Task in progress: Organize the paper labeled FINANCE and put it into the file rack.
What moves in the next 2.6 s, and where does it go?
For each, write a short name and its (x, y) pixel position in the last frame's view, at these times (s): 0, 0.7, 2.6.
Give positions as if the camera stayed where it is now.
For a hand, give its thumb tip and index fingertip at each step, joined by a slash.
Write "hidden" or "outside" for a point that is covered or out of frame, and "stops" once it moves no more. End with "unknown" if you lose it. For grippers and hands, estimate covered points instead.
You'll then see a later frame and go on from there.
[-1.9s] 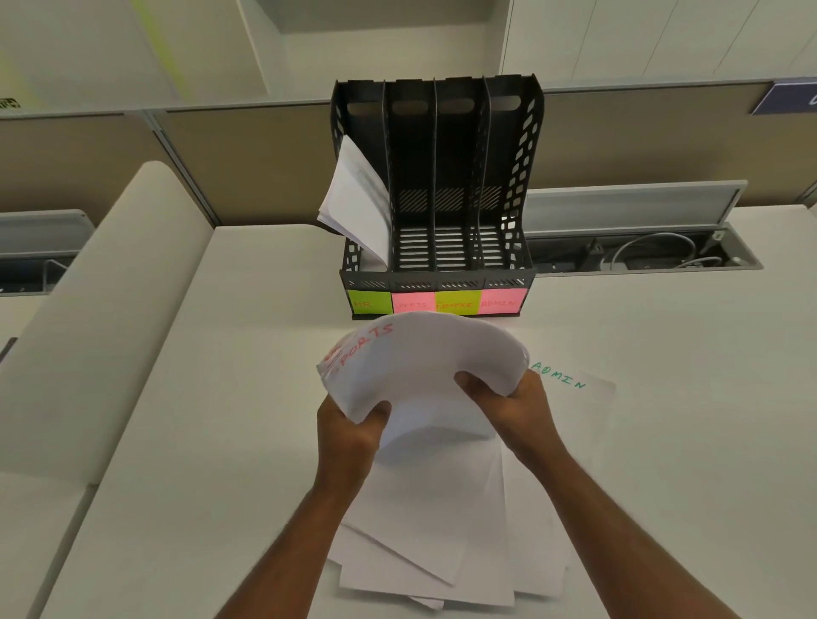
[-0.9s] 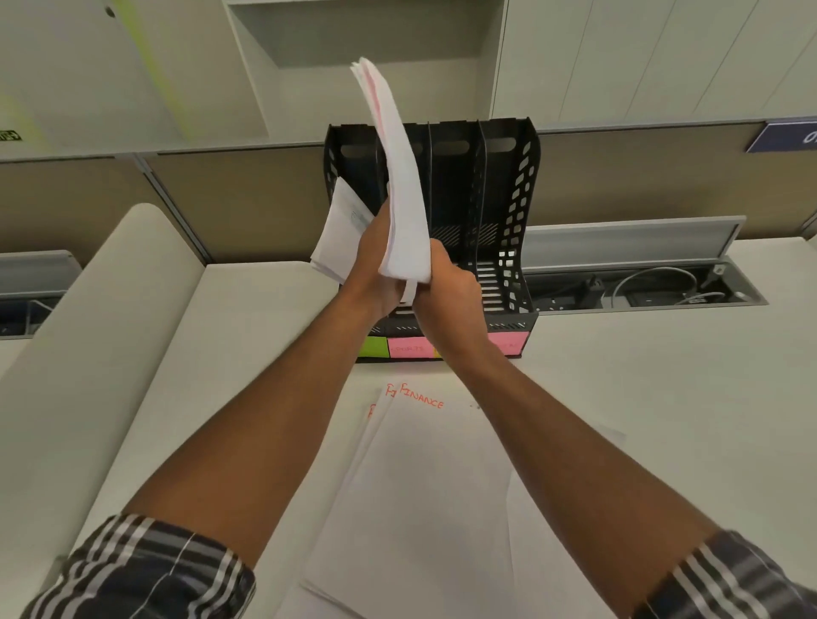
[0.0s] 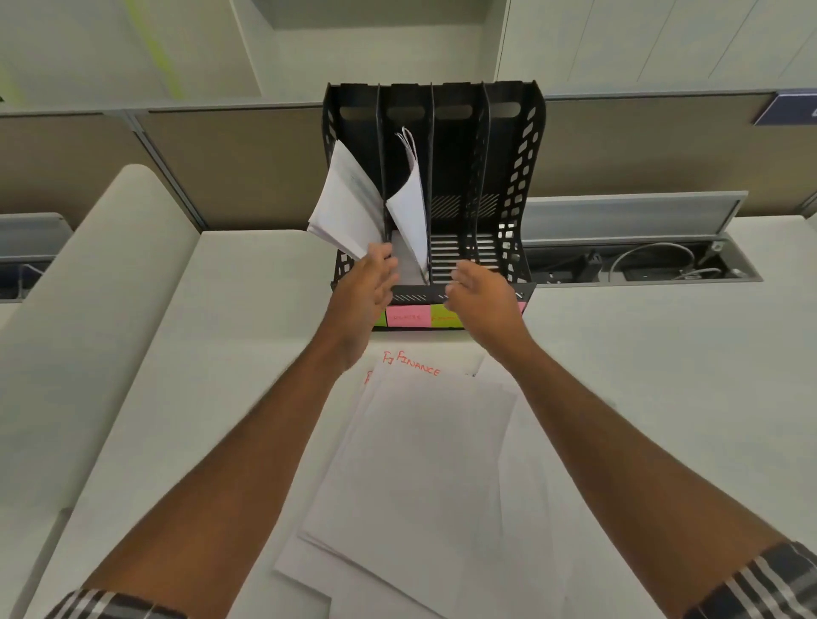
white papers labeled FINANCE: (408, 479) (416, 494) (403, 489)
left hand: (388, 257)/(404, 256) (363, 455)/(348, 446) (340, 448)/(355, 449)
right hand: (459, 299)/(458, 298) (473, 482)/(500, 448) (479, 423)/(471, 415)

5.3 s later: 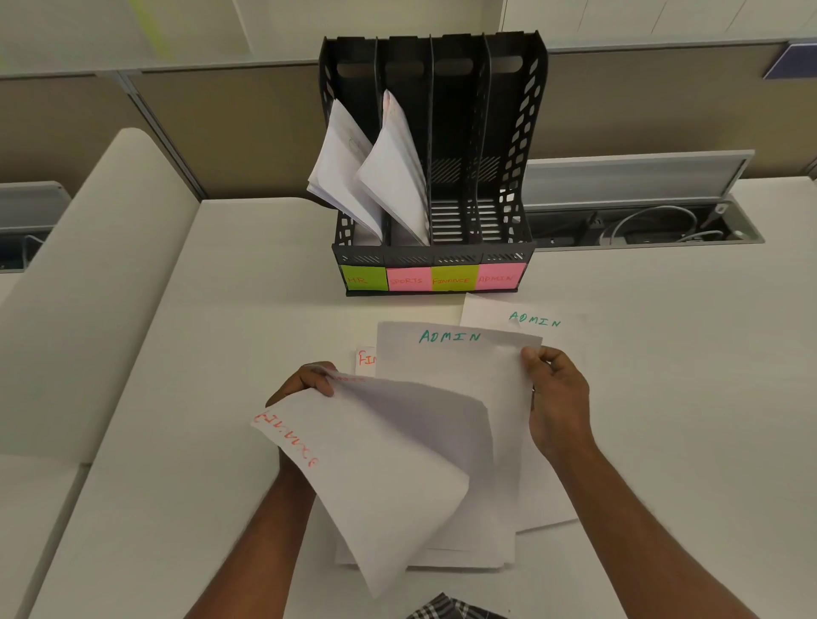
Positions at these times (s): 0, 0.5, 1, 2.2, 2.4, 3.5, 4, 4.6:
white papers labeled FINANCE: hidden hidden (404, 436) (418, 408) (406, 394) (443, 442) (444, 392) (435, 328)
white papers labeled ADMIN: (485, 402) (501, 404) (558, 377) stops
right hand: (522, 351)/(520, 354) (581, 336)/(579, 330) (475, 436)/(459, 381) (533, 408)/(531, 401) (533, 408)/(531, 398) (494, 395)/(493, 387) (499, 373)/(495, 363) (486, 330)/(490, 313)

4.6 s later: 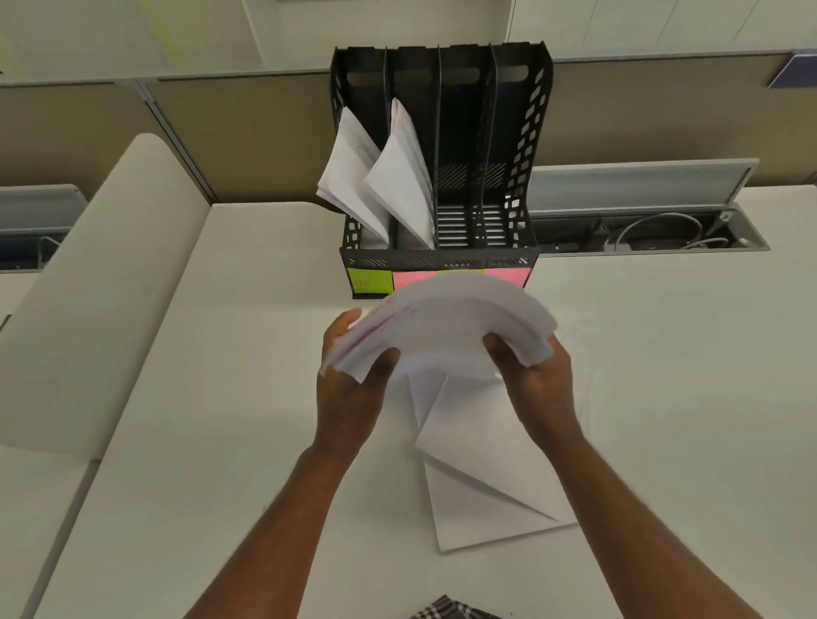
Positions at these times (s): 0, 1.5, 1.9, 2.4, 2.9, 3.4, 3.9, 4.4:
white papers labeled FINANCE: (440, 329) (446, 448) (443, 443) (447, 443) (445, 447) (455, 448) (468, 441) (455, 447)
left hand: (392, 346)/(373, 320) (382, 386)/(374, 406) (376, 378)/(377, 372) (412, 387)/(419, 378) (371, 362)/(386, 361) (383, 372)/(393, 376) (352, 374)/(365, 360) (377, 361)/(388, 355)
right hand: (490, 332)/(495, 314) (507, 392)/(503, 392) (515, 390)/(508, 391) (515, 392)/(508, 390) (515, 391)/(508, 387) (508, 382)/(500, 376) (544, 380)/(542, 371) (508, 378)/(504, 365)

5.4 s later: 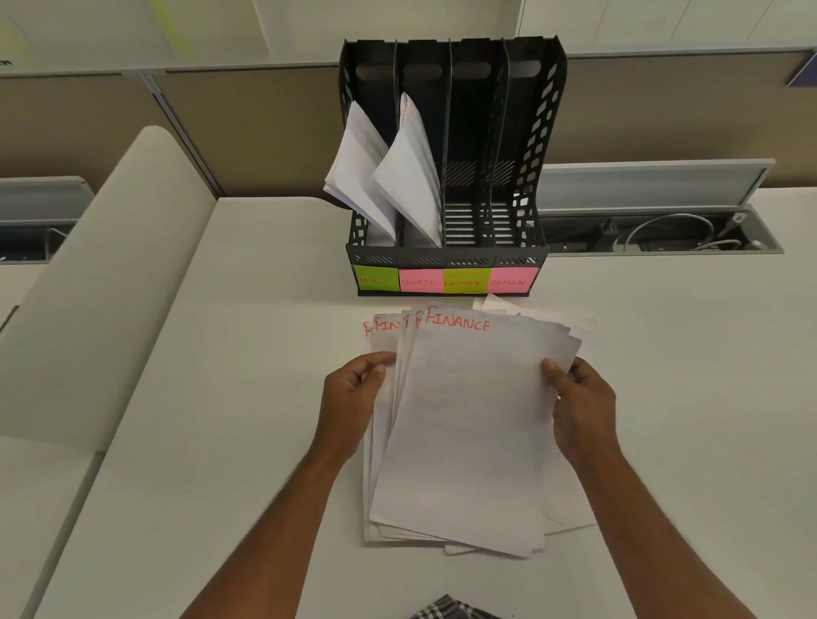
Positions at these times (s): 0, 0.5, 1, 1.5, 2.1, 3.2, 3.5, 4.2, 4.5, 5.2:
white papers labeled FINANCE: (462, 428) (460, 424) (468, 424) (458, 422) (463, 433) (440, 339) (438, 407) (426, 322) (445, 370) (435, 364)
left hand: (380, 367)/(394, 354) (372, 359)/(383, 360) (367, 368)/(376, 349) (376, 359)/(380, 357) (374, 360)/(381, 358) (356, 334)/(346, 304) (384, 373)/(384, 348) (392, 354)/(384, 335) (404, 386)/(390, 360) (398, 385)/(394, 374)
right hand: (544, 363)/(544, 357) (551, 362)/(553, 365) (568, 365)/(563, 359) (554, 360)/(548, 360) (530, 351)/(522, 352) (508, 342)/(506, 333) (486, 381)/(485, 372) (482, 356)/(480, 342) (480, 379)/(489, 347) (482, 367)/(471, 362)

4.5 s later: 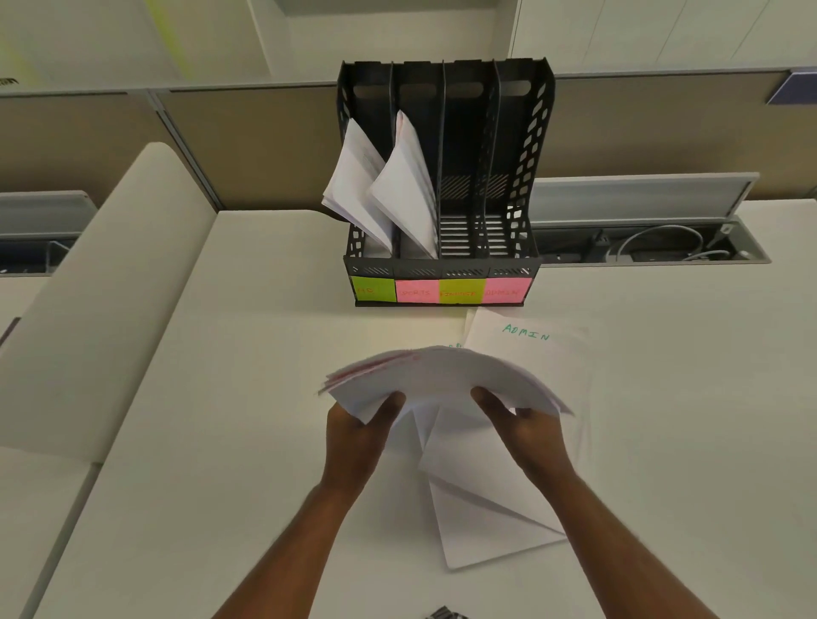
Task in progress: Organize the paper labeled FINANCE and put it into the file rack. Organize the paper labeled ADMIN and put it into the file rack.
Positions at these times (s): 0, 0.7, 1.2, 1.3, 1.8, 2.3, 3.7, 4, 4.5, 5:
white papers labeled FINANCE: (440, 378) (431, 372) (451, 262) (456, 236) (478, 142) (477, 144) (467, 194) stops
white papers labeled ADMIN: (495, 447) (495, 447) (495, 447) (495, 447) (495, 447) (495, 447) (500, 429) (497, 428) (483, 432) (481, 330)
left hand: (400, 394)/(387, 368) (395, 394)/(390, 382) (407, 229)/(419, 252) unknown
right hand: (475, 386)/(483, 355) (477, 375)/(466, 370) (496, 336)/(493, 312) unknown

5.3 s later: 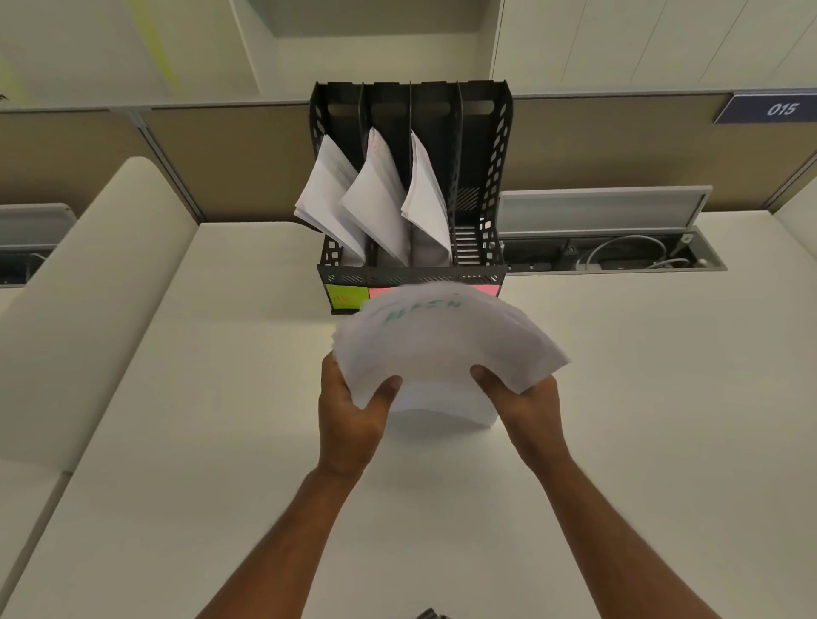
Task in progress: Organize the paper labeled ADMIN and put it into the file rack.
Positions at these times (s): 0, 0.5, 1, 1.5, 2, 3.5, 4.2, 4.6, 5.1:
white papers labeled ADMIN: (440, 351) (432, 365) (425, 350) (424, 435) (425, 453) (440, 443) (457, 438) (443, 442) (443, 437)
left hand: (397, 378)/(352, 332) (385, 377)/(359, 348) (355, 354)/(358, 362) (347, 388)/(357, 405) (365, 400)/(361, 416) (371, 395)/(367, 415) (370, 395)/(380, 384) (380, 395)/(383, 398) (374, 390)/(379, 383)
right hand: (478, 372)/(492, 338) (473, 371)/(477, 344) (481, 357)/(481, 336) (482, 401)/(477, 404) (481, 421)/(477, 426) (503, 410)/(499, 404) (522, 404)/(520, 398) (505, 402)/(503, 401) (506, 406)/(503, 405)

